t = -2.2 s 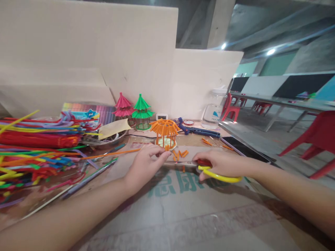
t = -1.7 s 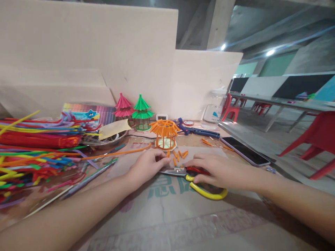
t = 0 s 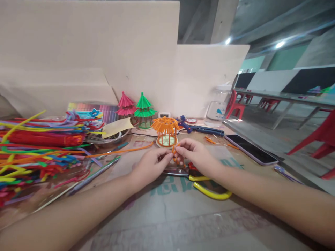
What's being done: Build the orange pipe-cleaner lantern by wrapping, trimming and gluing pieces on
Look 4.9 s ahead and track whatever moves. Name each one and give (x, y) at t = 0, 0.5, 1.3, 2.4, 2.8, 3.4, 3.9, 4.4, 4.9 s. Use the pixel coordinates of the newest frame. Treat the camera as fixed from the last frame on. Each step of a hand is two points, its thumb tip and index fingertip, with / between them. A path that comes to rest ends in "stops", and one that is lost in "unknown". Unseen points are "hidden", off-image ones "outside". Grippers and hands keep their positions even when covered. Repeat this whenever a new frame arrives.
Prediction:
right hand: (174, 148)/(177, 150) (172, 152)/(174, 153) (172, 154)/(175, 156) (173, 153)/(173, 154) (172, 153)/(173, 154) (169, 152)/(173, 154) stops

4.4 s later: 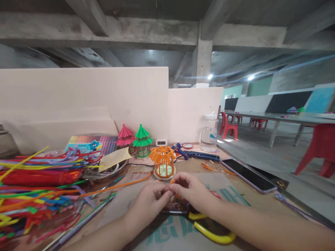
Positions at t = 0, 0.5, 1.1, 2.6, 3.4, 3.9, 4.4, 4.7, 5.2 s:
yellow and red handled scissors: (194, 216) (194, 216) (194, 216) (194, 216) (195, 206) (202, 181) (203, 187) stops
short orange pipe-cleaner piece: (172, 183) (172, 183) (172, 183) (174, 183) (174, 187) (166, 176) (170, 180) (171, 183) (171, 184)
left hand: (173, 191)/(173, 202) (173, 192)/(174, 201) (174, 190)/(174, 200) (174, 191)/(174, 204) (175, 195)/(174, 202) (167, 181)/(169, 191) (170, 186)/(171, 196) (172, 187)/(170, 200) (172, 188)/(171, 200)
right hand: (167, 188)/(173, 188) (168, 189)/(172, 189) (171, 183)/(173, 188) (172, 185)/(174, 185) (197, 208)/(186, 201) (198, 193)/(195, 183) (199, 201)/(194, 188) (199, 202)/(194, 189) (198, 201)/(195, 193)

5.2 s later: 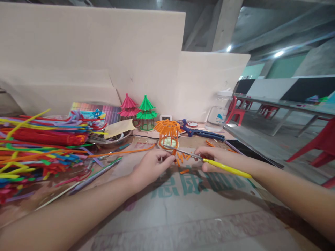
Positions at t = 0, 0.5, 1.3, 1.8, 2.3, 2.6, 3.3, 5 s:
yellow and red handled scissors: (206, 160) (205, 163) (207, 163) (217, 155) (212, 157) (213, 154) (218, 157) (218, 157)
orange pipe-cleaner lantern: (169, 134) (169, 134) (169, 134) (169, 134) (169, 134) (169, 134) (166, 135) (158, 137)
blue hot glue gun: (186, 128) (186, 128) (186, 128) (186, 128) (186, 128) (186, 128) (189, 128) (191, 150)
short orange pipe-cleaner piece: (174, 153) (175, 161) hidden hidden hidden hidden hidden hidden
left hand: (175, 157)/(172, 167) (177, 167)/(175, 175) (151, 148)/(154, 148) (151, 148)/(153, 148) (147, 147)/(149, 149) (151, 150)/(154, 151) (165, 144)/(158, 140) (154, 146)/(153, 137)
right hand: (199, 170)/(196, 163) (197, 173)/(198, 167) (206, 170)/(202, 164) (215, 164)/(211, 156) (212, 160)/(212, 158) (212, 160)/(210, 157) (192, 136)/(192, 129) (183, 158)/(186, 156)

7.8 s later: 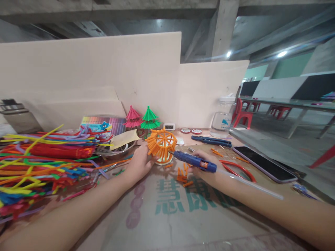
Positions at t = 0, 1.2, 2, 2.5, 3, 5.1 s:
blue hot glue gun: (196, 161) (197, 160) (196, 160) (196, 160) (203, 140) (186, 136)
left hand: (158, 156)/(159, 149) (157, 157)/(158, 149) (157, 157)/(158, 149) (157, 157)/(158, 149) (158, 155)/(157, 151) (160, 161)/(157, 159)
right hand: (188, 169)/(191, 164) (188, 168)/(190, 160) (188, 168)/(190, 161) (188, 167)/(190, 161) (196, 147)/(196, 146) unknown

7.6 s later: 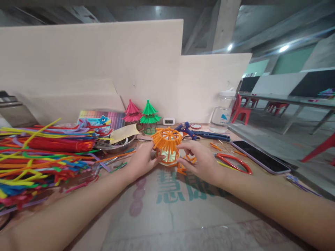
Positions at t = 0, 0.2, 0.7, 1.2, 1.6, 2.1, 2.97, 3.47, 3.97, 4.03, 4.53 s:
blue hot glue gun: (186, 130) (186, 130) (186, 130) (186, 130) (186, 130) (186, 130) (186, 130) (186, 130) (185, 127) (184, 128) (200, 124)
left hand: (163, 156)/(162, 148) (164, 156)/(163, 145) (165, 157)/(162, 146) (164, 157)/(162, 147) (164, 157)/(162, 147) (164, 156)/(162, 146) (164, 157)/(163, 146) (163, 155)/(158, 153) (161, 153)/(159, 150) stops
right hand: (179, 158)/(178, 148) (179, 156)/(178, 143) (179, 155)/(177, 147) (179, 154)/(178, 150) (178, 154)/(178, 152) (179, 155)/(178, 147) (177, 156)/(176, 147) (190, 134)/(194, 139) (184, 136)/(185, 132) (183, 136)/(185, 133) (192, 131)/(190, 129)

